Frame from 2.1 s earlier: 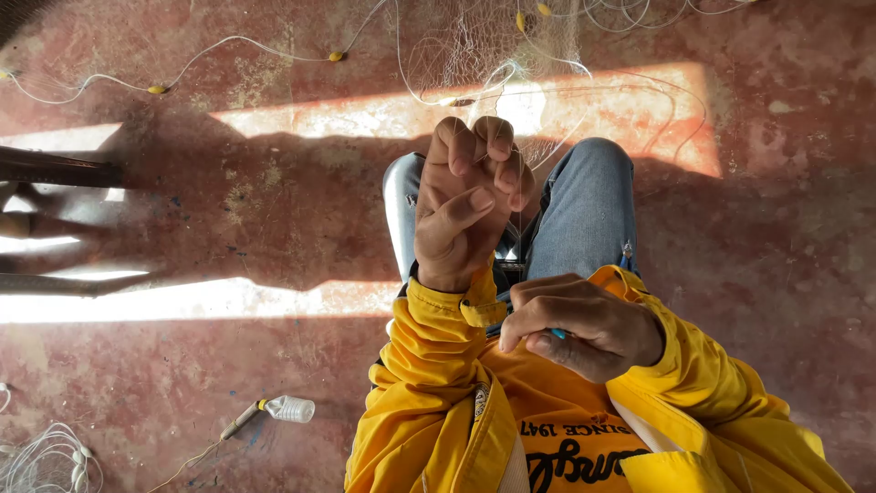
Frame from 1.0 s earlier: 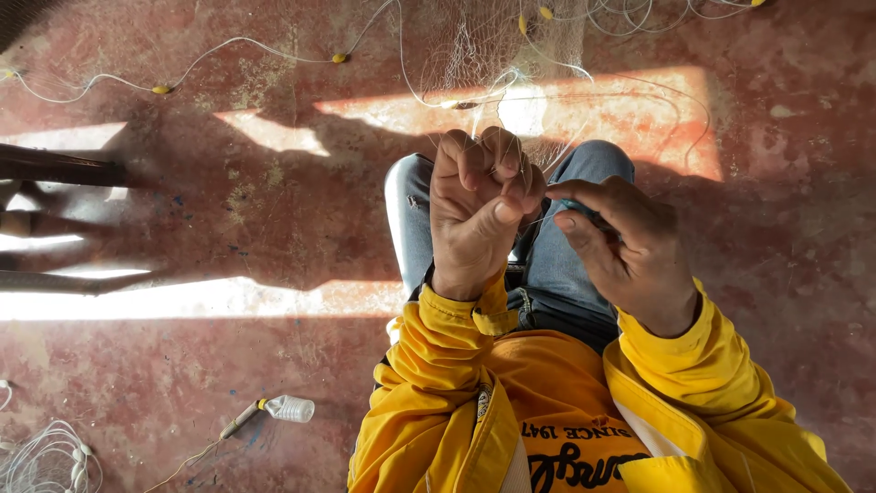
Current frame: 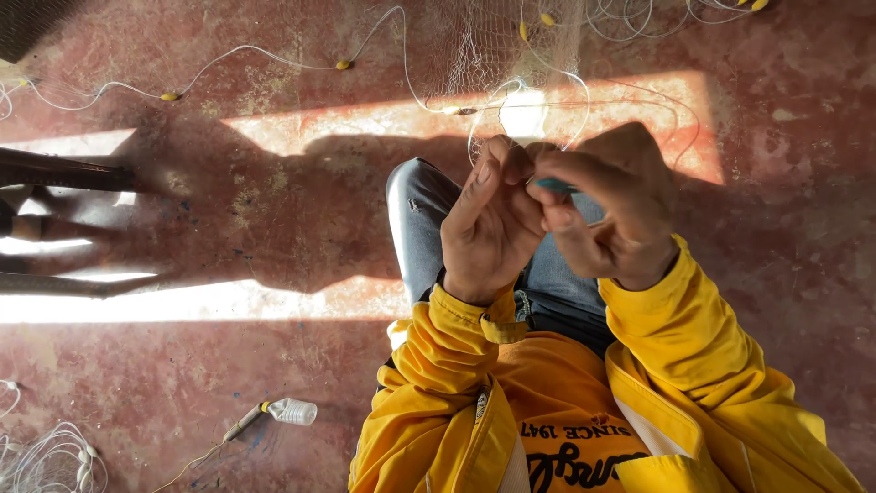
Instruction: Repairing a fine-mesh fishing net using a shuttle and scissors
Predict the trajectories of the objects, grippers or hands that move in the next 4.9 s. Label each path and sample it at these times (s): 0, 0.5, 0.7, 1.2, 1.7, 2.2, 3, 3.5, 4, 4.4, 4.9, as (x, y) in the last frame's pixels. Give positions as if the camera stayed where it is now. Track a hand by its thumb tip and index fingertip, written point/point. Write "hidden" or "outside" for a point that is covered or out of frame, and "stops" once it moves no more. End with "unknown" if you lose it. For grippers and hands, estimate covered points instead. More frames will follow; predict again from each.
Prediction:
blue netting shuttle: (561, 186) (600, 178) (635, 225) (773, 287) (811, 354) (668, 185) (578, 164) (571, 154) (724, 296) (707, 327) (688, 360)
fine-mesh fishing net with yellow floats: (498, 71) (492, 72) (486, 75) (478, 82) (475, 82) (480, 83) (474, 84) (474, 83) (466, 83) (467, 82) (472, 77)
left hand: (491, 168)/(504, 178) (537, 206)/(481, 175) (523, 192)/(469, 174) (489, 181)/(458, 177) (539, 192)/(495, 192) (478, 158)/(486, 192) (498, 153)/(491, 188) (499, 159)/(492, 188) (493, 152)/(489, 184) (502, 159)/(491, 191) (501, 144)/(490, 175)
right hand: (555, 199)/(535, 167) (576, 197)/(567, 170) (603, 239)/(598, 246) (732, 305)/(709, 293) (749, 372)/(726, 361) (651, 208)/(629, 158) (569, 167)/(574, 149) (582, 150)/(569, 139) (735, 305)/(701, 297) (569, 155)/(563, 158) (679, 402)/(684, 407)

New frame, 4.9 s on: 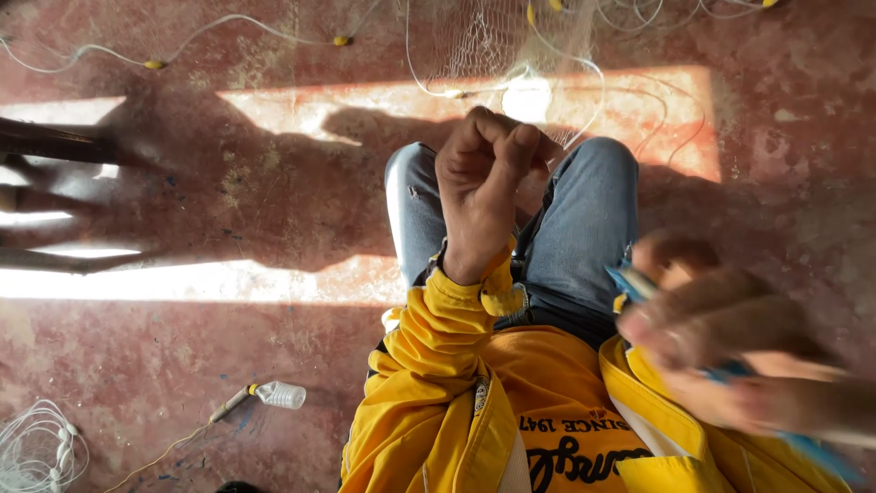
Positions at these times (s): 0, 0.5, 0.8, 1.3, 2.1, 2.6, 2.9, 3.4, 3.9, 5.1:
blue netting shuttle: (725, 371) (649, 222) (656, 285) (642, 343) (632, 439) (644, 462) (618, 449) (592, 389) stops
small blue-handled scissors: (632, 270) (632, 270) (632, 270) (632, 270) (632, 270) (632, 270) (632, 270) (632, 262) (621, 263) (693, 218)
fine-mesh fishing net with yellow floats: (500, 55) (505, 55) (502, 56) (512, 53) (524, 56) (522, 66) (524, 66) (484, 69) (484, 56) (491, 40)
left hand: (526, 130)/(512, 163) (533, 121)/(543, 99) (545, 119)/(551, 110) (560, 121)/(555, 119) (424, 85)/(444, 65) (467, 117)/(482, 108) (443, 122)/(456, 111) (412, 134)/(423, 121) (479, 129)/(475, 102) (547, 138)/(568, 119)
right hand: (711, 413)/(722, 421) (615, 219)/(608, 222) (615, 279)/(606, 273) (582, 326)/(572, 318) (673, 456)/(612, 437) outside (623, 484)/(607, 490) (627, 265)/(638, 239) (620, 275)/(627, 243) (657, 253)/(689, 201)

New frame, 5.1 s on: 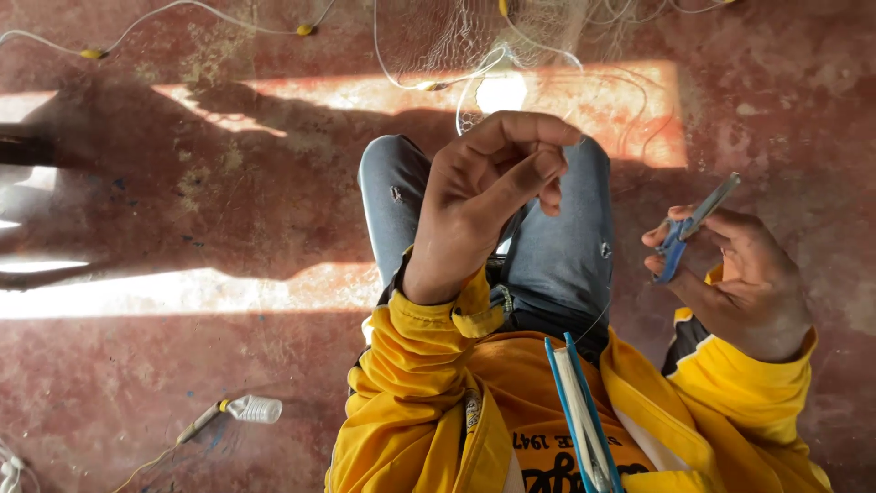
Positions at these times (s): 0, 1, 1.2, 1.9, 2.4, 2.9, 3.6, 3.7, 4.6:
small blue-handled scissors: (688, 229) (616, 174) (624, 169) (627, 170) (631, 171) (630, 170) (632, 179) (632, 179) (598, 284)
fine-mesh fishing net with yellow floats: (486, 48) (492, 37) (494, 37) (509, 33) (509, 35) (514, 37) (518, 43) (521, 44) (486, 34)
left hand: (551, 159)/(572, 137) (545, 168)/(556, 152) (553, 172)/(560, 154) (558, 179)/(568, 162) (556, 186)/(567, 165) (564, 189)/(574, 172) (552, 176)/(561, 154) (550, 179)/(561, 143) (468, 121)/(482, 101)
right hand: (652, 266)/(685, 213) (613, 167)/(626, 150) (634, 156)/(636, 145) (642, 153)/(640, 145) (645, 154)/(640, 146) (643, 146)/(641, 143) (641, 169)/(645, 152) (647, 170)/(642, 154) (590, 316)/(603, 273)

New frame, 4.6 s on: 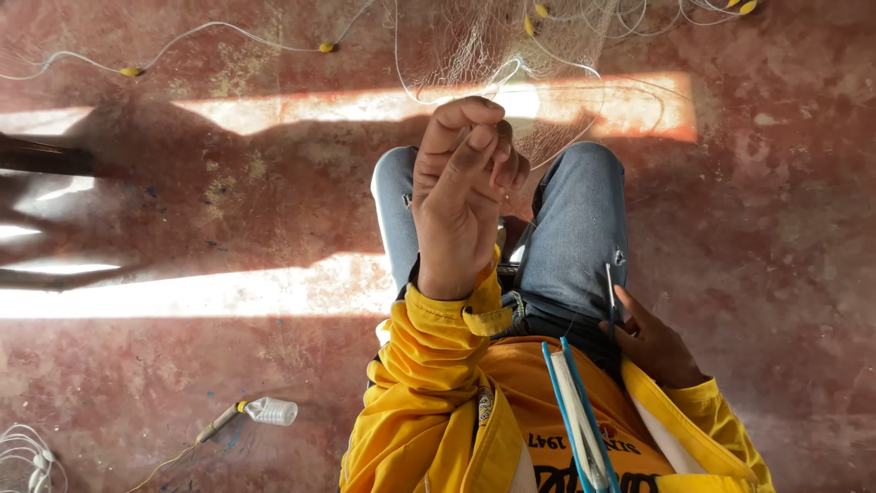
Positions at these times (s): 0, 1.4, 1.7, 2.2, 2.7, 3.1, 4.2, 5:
blue netting shuttle: (579, 418) (579, 418) (579, 418) (579, 418) (579, 418) (579, 418) (649, 316) (619, 337)
small blue-handled scissors: (612, 296) (617, 280) (619, 275) (614, 278) (613, 270) (616, 273) (638, 276) (638, 276)
fine-mesh fishing net with yellow floats: (500, 58) (500, 72) (499, 69) (525, 64) (531, 66) (506, 69) (495, 59) (497, 38)
left hand: (483, 136)/(495, 118) (409, 150)/(416, 117) (355, 150)/(356, 104) (398, 143)/(406, 113) (409, 139)/(418, 111) (411, 148)/(421, 117) (457, 159)/(459, 155) (466, 140)/(470, 156)
right hand: (604, 327)/(617, 284) (610, 289)/(622, 254) (617, 285)/(624, 253) (617, 290)/(619, 257) (616, 273)/(620, 246) (615, 288)/(620, 254) (655, 328)/(632, 328) (633, 347)/(610, 356)

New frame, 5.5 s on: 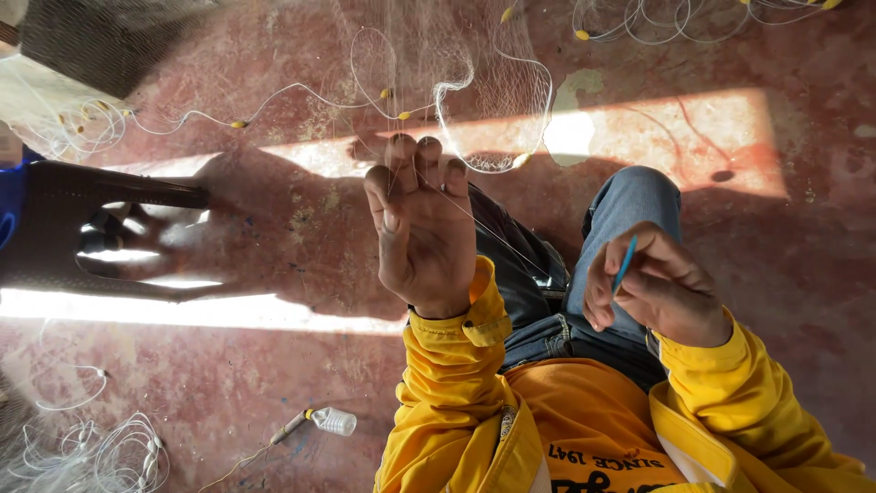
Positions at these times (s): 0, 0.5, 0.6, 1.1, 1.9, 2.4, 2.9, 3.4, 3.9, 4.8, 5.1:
blue netting shuttle: (624, 264) (515, 152) (511, 152) (549, 143) (646, 350) (594, 236) (596, 223) (597, 202) (751, 168) (612, 215) (599, 226)
fine-mesh fishing net with yellow floats: (465, 82) (432, 89) (425, 94) (436, 96) (456, 96) (474, 97) (499, 91) (502, 79) (487, 84) stops
left hand: (400, 214)/(397, 211) (423, 241)/(421, 241) (423, 243)/(424, 240) (470, 213)/(467, 209) (508, 191)/(494, 183) (520, 211)/(493, 200) (513, 214)/(491, 202) (485, 197)/(463, 196) (463, 197)/(450, 195) (454, 198)/(453, 197) (460, 201)/(460, 201)
right hand: (627, 279)/(615, 275) (509, 165)/(492, 136) (508, 164)/(490, 136) (543, 156)/(526, 125) (664, 354)/(628, 360) (590, 250)/(560, 236) (609, 227)/(586, 194) (601, 204)/(572, 205) (873, 166)/(867, 150) (606, 227)/(578, 210) (568, 240)/(553, 203)

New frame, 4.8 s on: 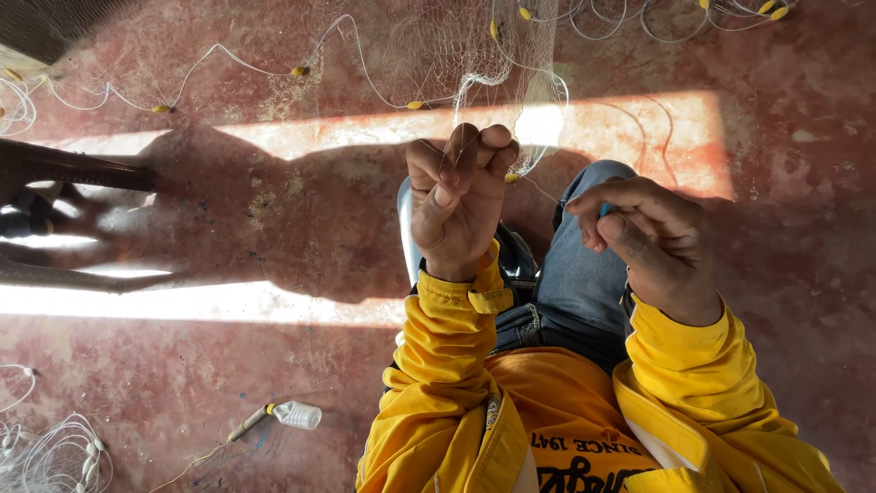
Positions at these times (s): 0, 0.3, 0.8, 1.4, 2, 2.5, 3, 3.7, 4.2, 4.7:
blue netting shuttle: (605, 211) (592, 221) (561, 253) (574, 251) (564, 256) (556, 257) (553, 260) (552, 261) (549, 262) (564, 276)
left hand: (448, 189)/(445, 188) (453, 192)/(453, 192) (465, 199)/(465, 195) (460, 187)/(464, 192) (475, 188)/(480, 180) (476, 187)/(481, 182) (477, 184)/(482, 176) (477, 173)/(493, 172) (472, 175)/(487, 176) (506, 169)/(514, 129)
right hand: (605, 223)/(575, 205) (564, 236)/(550, 197) (532, 250)/(512, 235) (544, 247)/(524, 231) (538, 249)/(521, 237) (533, 254)/(515, 239) (530, 256)/(515, 248) (529, 256)/(514, 249) (527, 256)/(509, 251) (535, 270)/(519, 262)

